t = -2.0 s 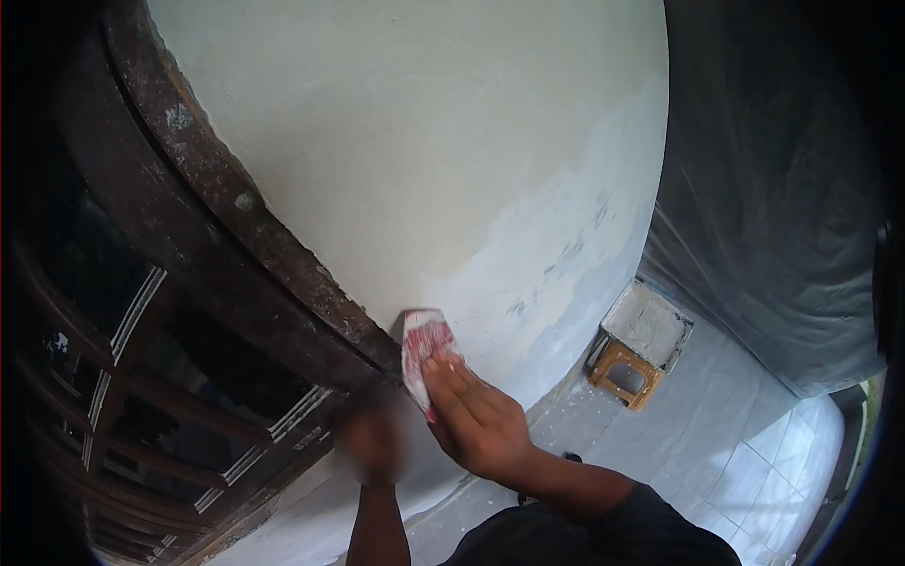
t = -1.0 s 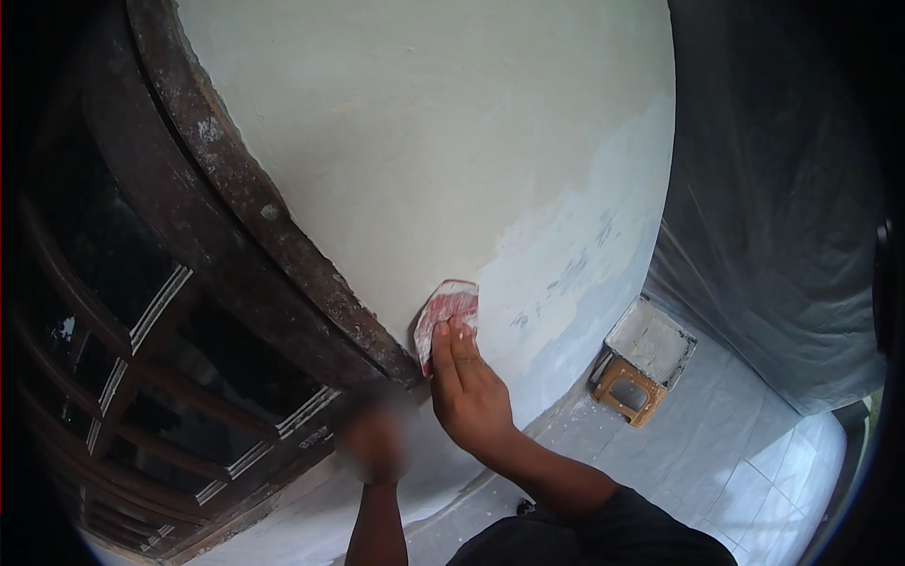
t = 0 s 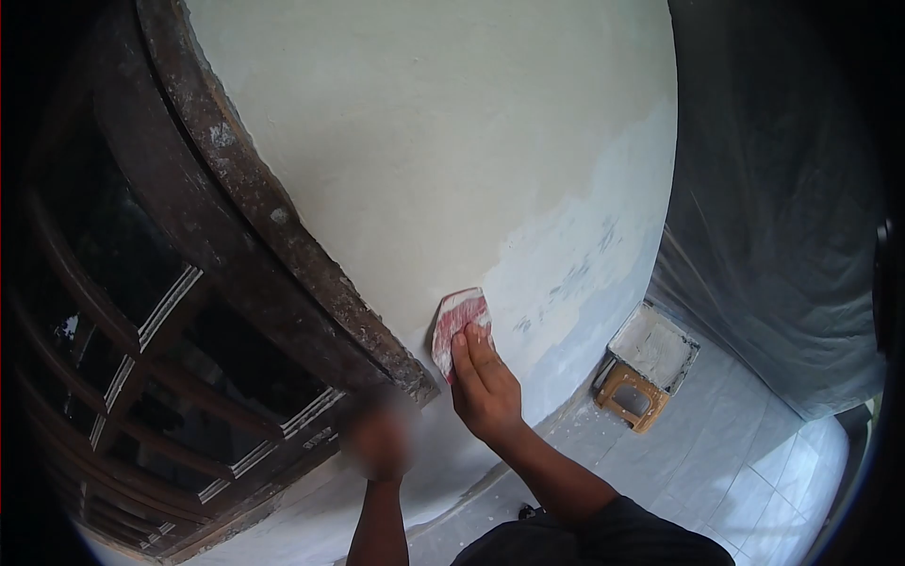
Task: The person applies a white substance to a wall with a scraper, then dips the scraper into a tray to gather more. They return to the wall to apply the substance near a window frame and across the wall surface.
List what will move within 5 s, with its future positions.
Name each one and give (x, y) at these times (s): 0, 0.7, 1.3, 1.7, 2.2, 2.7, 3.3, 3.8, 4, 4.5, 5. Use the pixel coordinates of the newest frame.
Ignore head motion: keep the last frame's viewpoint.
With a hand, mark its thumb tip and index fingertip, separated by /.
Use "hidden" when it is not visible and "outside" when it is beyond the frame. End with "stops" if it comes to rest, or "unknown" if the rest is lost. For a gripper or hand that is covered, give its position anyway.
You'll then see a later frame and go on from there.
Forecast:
red plastic scraper: (461, 331) (491, 338) (552, 285) (477, 342) (512, 327) (477, 352) (472, 385) (596, 367) (656, 378) (715, 333) (683, 349)
right hand: (465, 366)/(464, 333) (505, 367)/(512, 325) (545, 335)/(560, 289) (500, 370)/(504, 326) (523, 363)/(527, 317) (497, 387)/(494, 345) (492, 416)/(486, 383) (618, 381)/(611, 361) (669, 385)/(664, 376) (725, 339)/(721, 334) (691, 349)/(689, 338)

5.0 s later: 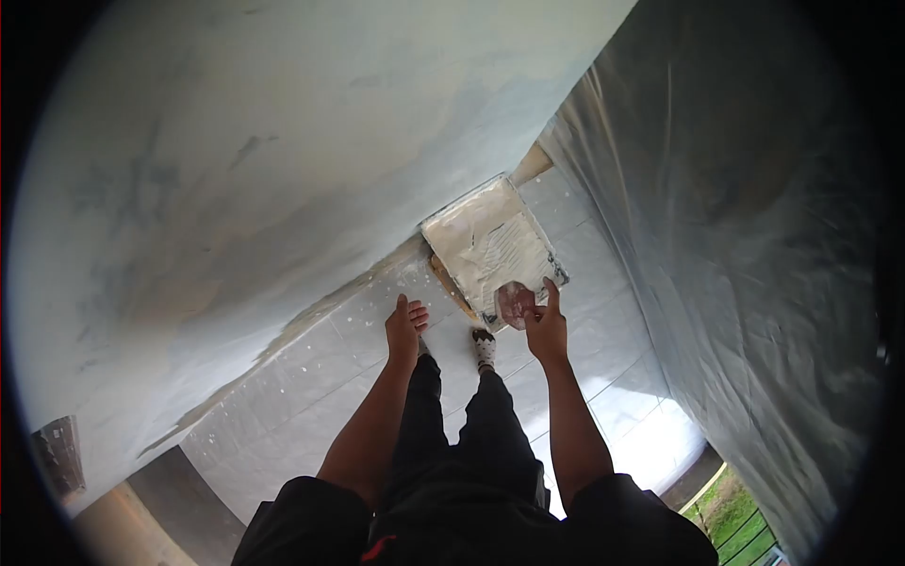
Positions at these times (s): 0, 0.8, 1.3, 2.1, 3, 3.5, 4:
red plastic scraper: (516, 304) (483, 279) (483, 274) (476, 275) (499, 283) (512, 281) (535, 253)
left hand: (399, 294)/(421, 303) (431, 285)/(458, 291) (431, 289)/(458, 292) (433, 289)/(458, 292) (434, 296)/(456, 298) (426, 312)/(452, 309) (377, 332)/(410, 309)
right hand: (529, 313)/(538, 290) (490, 271)/(491, 268) (490, 265)/(491, 264) (485, 266)/(485, 264) (514, 264)/(501, 273) (535, 266)/(514, 269) (580, 237)/(537, 232)

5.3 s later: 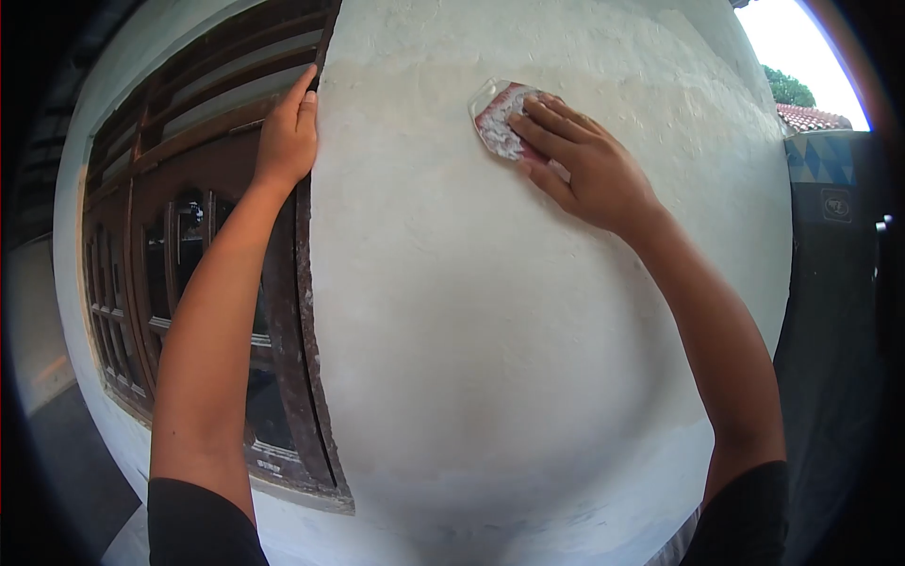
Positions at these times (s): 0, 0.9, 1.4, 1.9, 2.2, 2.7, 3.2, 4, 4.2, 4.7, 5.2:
red plastic scraper: (511, 120) (504, 124) (537, 142) (561, 124) (509, 122) (523, 148) (543, 163) (536, 159) (559, 144) (532, 135) (518, 148)
left hand: (310, 91)/(313, 68) (292, 102)/(311, 80) (292, 105)/(312, 80) (293, 104)/(313, 81) (294, 103)/(316, 81) (292, 105)/(316, 82) stops
right hand: (530, 154)/(522, 114) (534, 165)/(520, 123) (550, 179)/(536, 143) (573, 161)/(561, 123) (536, 160)/(524, 121) (546, 184)/(529, 146) (560, 199)/(544, 163) (556, 197)/(543, 159) (575, 190)/(560, 151) (557, 184)/(543, 143) (548, 195)/(532, 157)

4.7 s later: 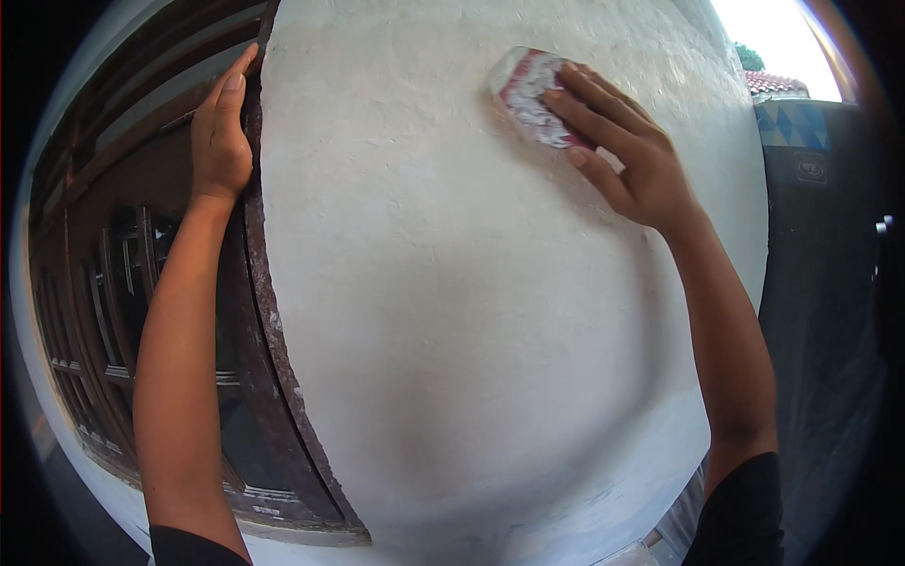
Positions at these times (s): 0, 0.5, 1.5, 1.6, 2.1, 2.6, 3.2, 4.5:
red plastic scraper: (539, 98) (522, 114) (563, 129) (570, 128) (572, 124) (558, 108) (574, 126) (525, 28)
right hand: (569, 155)/(552, 108) (560, 167)/(540, 124) (581, 172)/(566, 131) (591, 176)/(576, 134) (590, 173)/(574, 135) (584, 159)/(570, 115) (599, 171)/(587, 125) outside

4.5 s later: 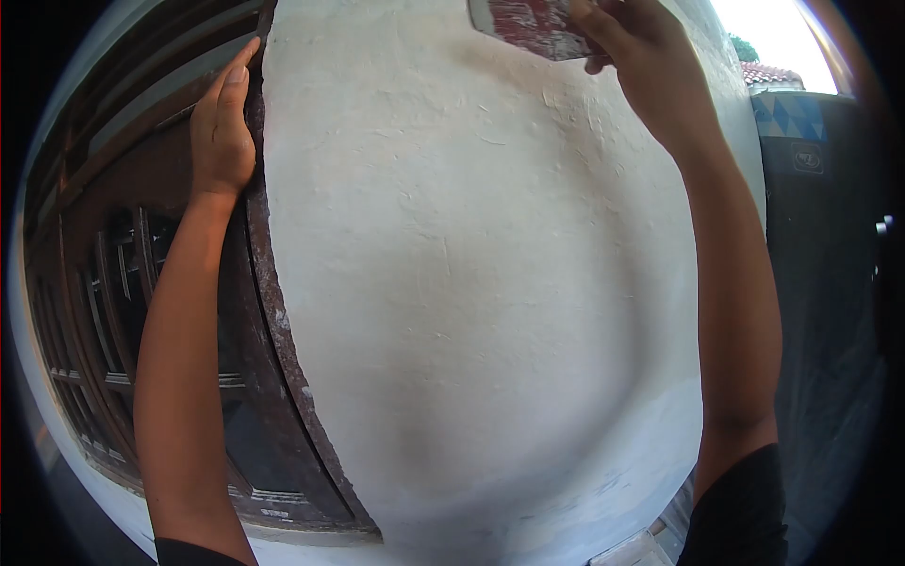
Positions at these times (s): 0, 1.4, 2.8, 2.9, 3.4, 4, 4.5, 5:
red plastic scraper: (534, 20) (474, 48) (484, 66) (455, 65) (456, 52) (487, 44) (511, 32) (458, 48)
right hand: outside (503, 32)/(515, 51) (517, 53)/(525, 59) (478, 48)/(493, 57) (483, 33)/(496, 48) (518, 26)/(523, 43) (540, 21)/(541, 32) (493, 33)/(503, 44)

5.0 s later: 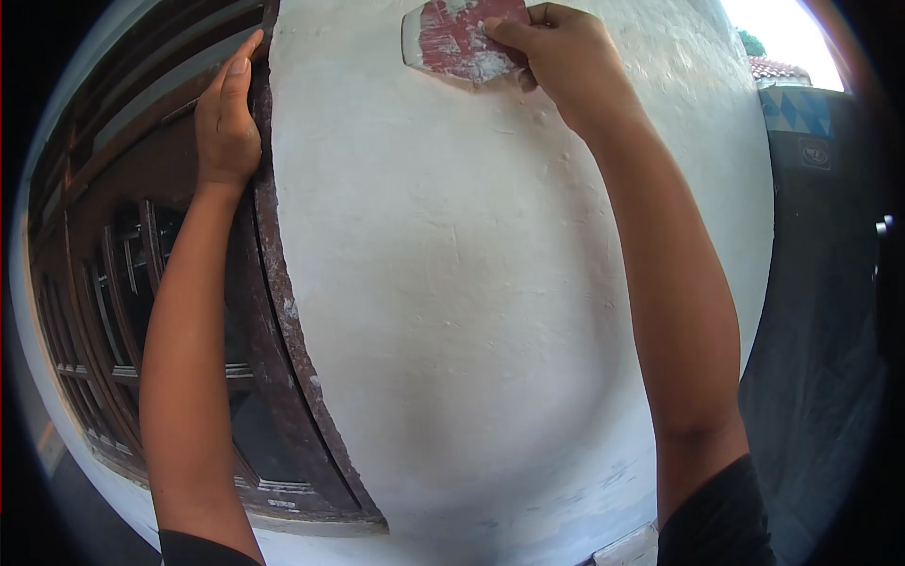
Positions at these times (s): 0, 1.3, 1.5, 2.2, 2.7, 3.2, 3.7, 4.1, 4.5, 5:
red plastic scraper: (465, 38) (452, 15) (526, 31) (544, 48) (530, 62) (523, 72) (445, 84) (420, 91) (446, 118) (494, 163)
left hand: (237, 60)/(258, 34) (241, 62)/(261, 35) (243, 64)/(263, 36) (241, 62)/(261, 32) (241, 64)/(259, 34) (241, 64)/(259, 35) (242, 64)/(261, 36) (242, 63)/(261, 35) (244, 66)/(260, 36) (245, 179)/(250, 115)
right hand: (500, 23)/(510, 34) (491, 3)/(505, 12) (545, 24)/(553, 32) (575, 40)/(575, 46) (556, 53)/(564, 60) (550, 59)/(557, 69) (478, 73)/(497, 67) (461, 74)/(484, 72) (472, 103)/(490, 105) (521, 155)/(538, 153)

